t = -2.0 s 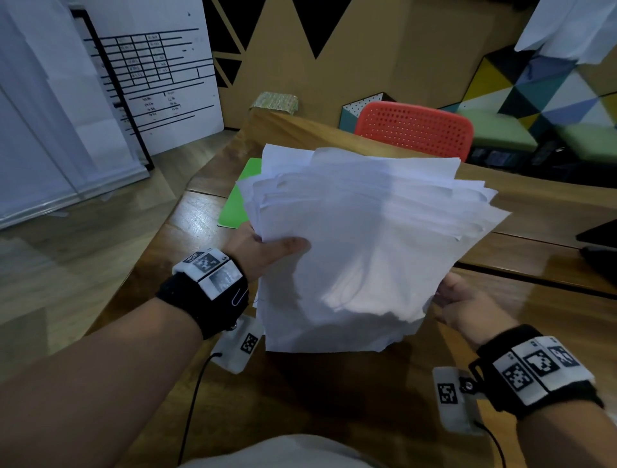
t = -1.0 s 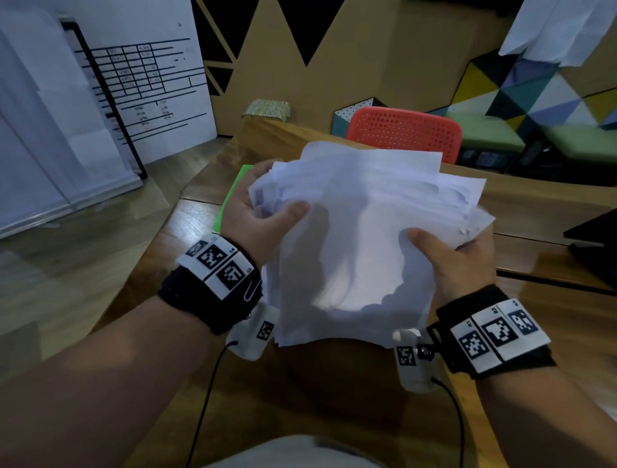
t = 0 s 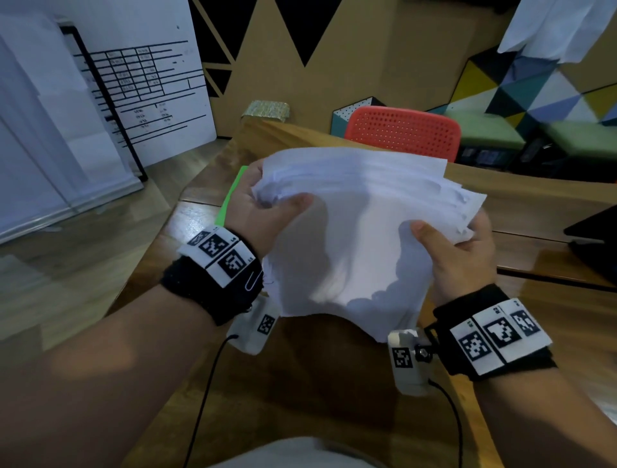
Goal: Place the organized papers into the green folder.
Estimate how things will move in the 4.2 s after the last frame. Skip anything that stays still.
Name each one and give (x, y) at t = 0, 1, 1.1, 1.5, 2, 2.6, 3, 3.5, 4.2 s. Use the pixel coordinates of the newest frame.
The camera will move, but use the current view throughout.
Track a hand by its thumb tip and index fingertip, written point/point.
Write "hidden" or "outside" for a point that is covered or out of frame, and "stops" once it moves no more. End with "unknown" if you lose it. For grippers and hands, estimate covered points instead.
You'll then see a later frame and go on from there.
left hand: (316, 193)/(293, 174) (310, 149)/(312, 149) (318, 162)/(309, 149) (318, 183)/(295, 154) (304, 167)/(310, 158) (311, 171)/(289, 157) (318, 207)/(303, 200) (323, 208)/(305, 188) (310, 184)/(309, 184)
right hand: (410, 217)/(435, 194) (436, 174)/(443, 164) (419, 190)/(448, 159) (451, 182)/(459, 184) (439, 193)/(437, 182) (433, 208)/(450, 178) (411, 232)/(429, 202) (409, 222)/(443, 204) (438, 205)/(434, 180)

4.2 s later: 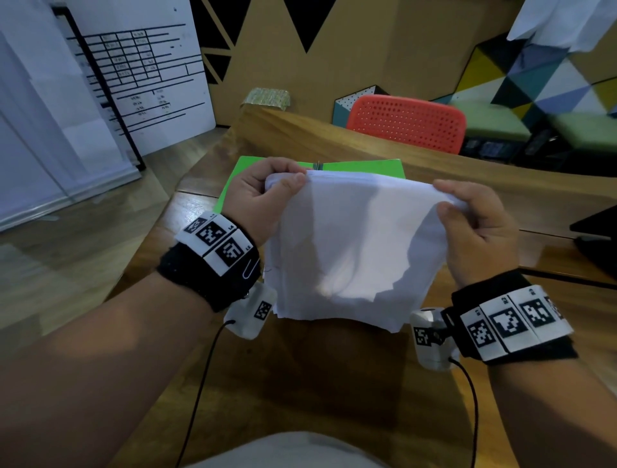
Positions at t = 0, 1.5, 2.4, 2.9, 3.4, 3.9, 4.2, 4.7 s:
stack of white papers: (353, 247) (359, 243) (352, 256) (364, 236) (349, 264) stops
left hand: (309, 176)/(308, 177) (336, 208)/(313, 184) (342, 242)/(329, 231) (277, 239)/(279, 225) (292, 245)/(284, 241) (273, 210)/(272, 209) (261, 203)/(260, 204) (268, 185)/(255, 203)
right hand: (444, 200)/(442, 173) (410, 200)/(427, 194) (380, 206)/(379, 194) (444, 218)/(442, 204) (407, 257)/(419, 244) (439, 229)/(440, 240) (439, 227)/(440, 236) (457, 221)/(443, 226)

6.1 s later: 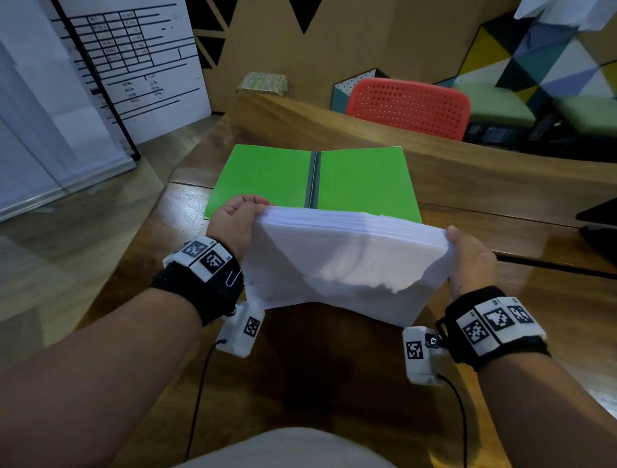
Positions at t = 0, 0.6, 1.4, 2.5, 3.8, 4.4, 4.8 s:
stack of white papers: (345, 262) (345, 262) (352, 271) (357, 242) (356, 238) stops
left hand: (260, 209)/(269, 207) (273, 189)/(273, 207) (292, 252)/(284, 238) (335, 189)/(323, 181) (292, 191)/(286, 143) (287, 170)/(283, 145) (322, 172)/(287, 146)
right hand: (444, 227)/(447, 242) (453, 225)/(436, 230) (413, 270)/(428, 252) (417, 229)/(449, 222) (430, 203)/(455, 162) (449, 194)/(451, 188) (445, 168)/(458, 171)

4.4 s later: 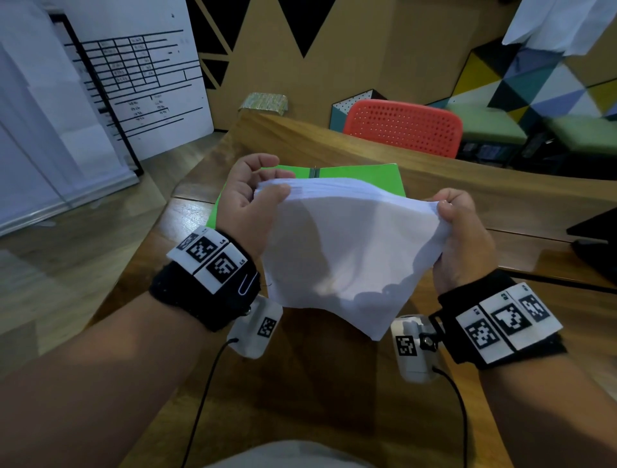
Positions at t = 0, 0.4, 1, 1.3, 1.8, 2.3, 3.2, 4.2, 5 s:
stack of white papers: (347, 251) (347, 248) (346, 262) (346, 265) (348, 270) (344, 267) (335, 270) (348, 268) (340, 272)
left hand: (285, 187)/(282, 164) (316, 190)/(285, 165) (315, 219)/(292, 212) (287, 187)/(279, 200) (316, 209)/(292, 201) (312, 218)/(300, 213) (337, 248)/(330, 237) (277, 247)/(270, 239) (276, 266)/(264, 247)
right hand: (435, 209)/(437, 204) (430, 186)/(443, 188) (398, 225)/(419, 222) (432, 210)/(428, 215) (474, 202)/(440, 209) (402, 226)/(431, 222) (373, 218)/(376, 208) (430, 256)/(436, 237) (408, 263)/(418, 262)

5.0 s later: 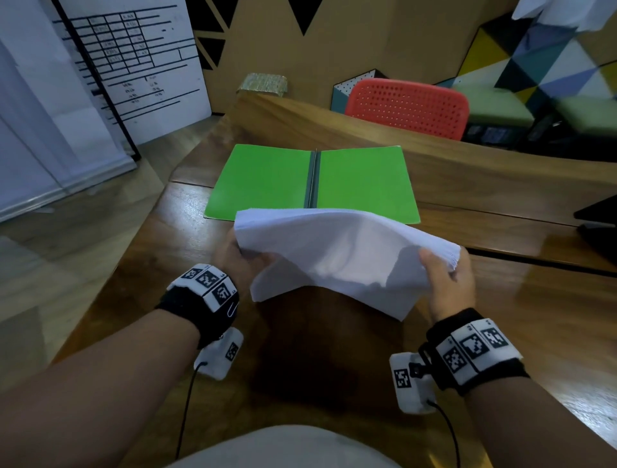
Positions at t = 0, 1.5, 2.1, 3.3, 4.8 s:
stack of white papers: (343, 257) (346, 258) (370, 249) (356, 235) (354, 159)
green folder: (312, 181) (312, 181) (312, 181) (312, 181) (282, 172)
left hand: (278, 251)/(265, 232) (276, 219)/(258, 213) (345, 208)/(333, 208) (302, 232)/(301, 219) (265, 182)/(229, 179)
right hand: (413, 247)/(424, 246) (408, 246)/(427, 242) (392, 236)/(412, 230) (391, 244)/(402, 225) (386, 176)/(388, 165)

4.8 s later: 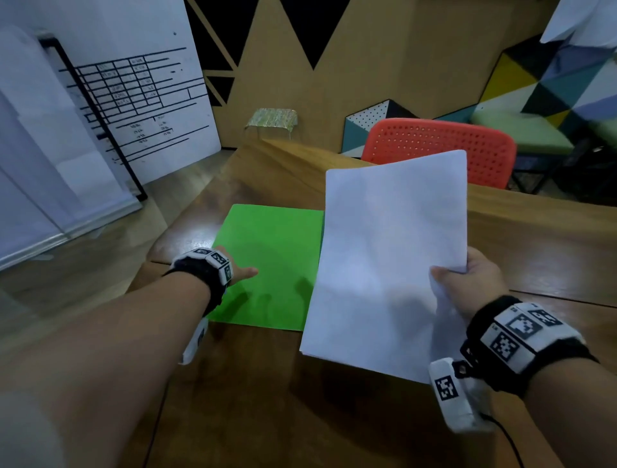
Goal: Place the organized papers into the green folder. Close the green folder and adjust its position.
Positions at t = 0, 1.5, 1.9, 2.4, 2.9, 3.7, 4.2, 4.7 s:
stack of white papers: (389, 262) outside outside outside outside hidden hidden hidden
green folder: (284, 265) hidden hidden hidden hidden outside outside outside
left hand: (263, 268)/(218, 262) (266, 452)/(280, 364) outside/(308, 392) outside/(329, 391) outside/(414, 450) outside outside outside
right hand: (432, 268)/(433, 250) outside/(429, 454) outside/(450, 464) outside/(432, 452) (460, 455)/outside outside outside outside

